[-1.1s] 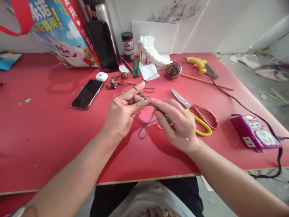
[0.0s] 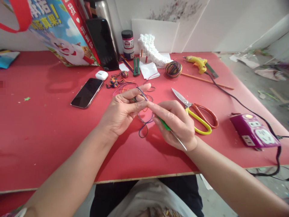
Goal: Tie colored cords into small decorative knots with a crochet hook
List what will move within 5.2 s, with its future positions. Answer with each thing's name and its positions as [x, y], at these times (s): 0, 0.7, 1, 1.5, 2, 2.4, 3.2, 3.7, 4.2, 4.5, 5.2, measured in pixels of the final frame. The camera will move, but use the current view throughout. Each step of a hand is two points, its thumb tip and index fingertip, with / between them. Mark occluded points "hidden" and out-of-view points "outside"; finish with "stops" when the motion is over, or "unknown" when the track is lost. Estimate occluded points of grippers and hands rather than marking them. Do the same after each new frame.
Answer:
green-handled crochet hook: [163, 123] [160, 120] [158, 112] [180, 110] [182, 111] [185, 110] [188, 109] [190, 104] [179, 101] [176, 97] [182, 109]
multicolored cord: [146, 101] [147, 99] [144, 98] [146, 104] [145, 103] [144, 102] [144, 102] [147, 110] [153, 108] [151, 99] [157, 105]
left hand: [153, 102]/[149, 86] [155, 99]/[148, 78] [151, 99]/[145, 77] [153, 106]/[150, 86] [150, 103]/[148, 86] [150, 103]/[148, 89] [147, 103]/[148, 86] [151, 112]/[156, 94] [158, 109]/[157, 89] [155, 102]/[152, 82] [166, 108]/[160, 90]
right hand: [156, 119]/[146, 103] [155, 119]/[145, 110] [157, 121]/[147, 102] [167, 109]/[156, 105] [170, 108]/[158, 106] [173, 106]/[161, 105] [174, 106]/[163, 107] [182, 100]/[179, 107] [179, 96]/[174, 100] [178, 92]/[168, 94] [164, 107]/[161, 102]

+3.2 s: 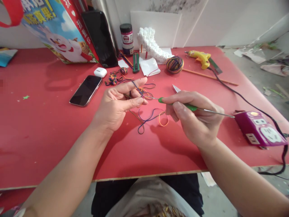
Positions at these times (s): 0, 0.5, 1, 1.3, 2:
green-handled crochet hook: [189, 107] [191, 101] [180, 98] [177, 94] [183, 106]
multicolored cord: [142, 99] [146, 108] [152, 106] [150, 96] [156, 102]
left hand: [146, 101]/[147, 82] [150, 110]/[155, 91] [158, 106]/[156, 85] [154, 99]/[151, 78] [166, 105]/[160, 86]
right hand: [174, 103]/[163, 104] [183, 97]/[180, 104] [180, 92]/[175, 97] [179, 88]/[168, 90] [163, 104]/[161, 99]

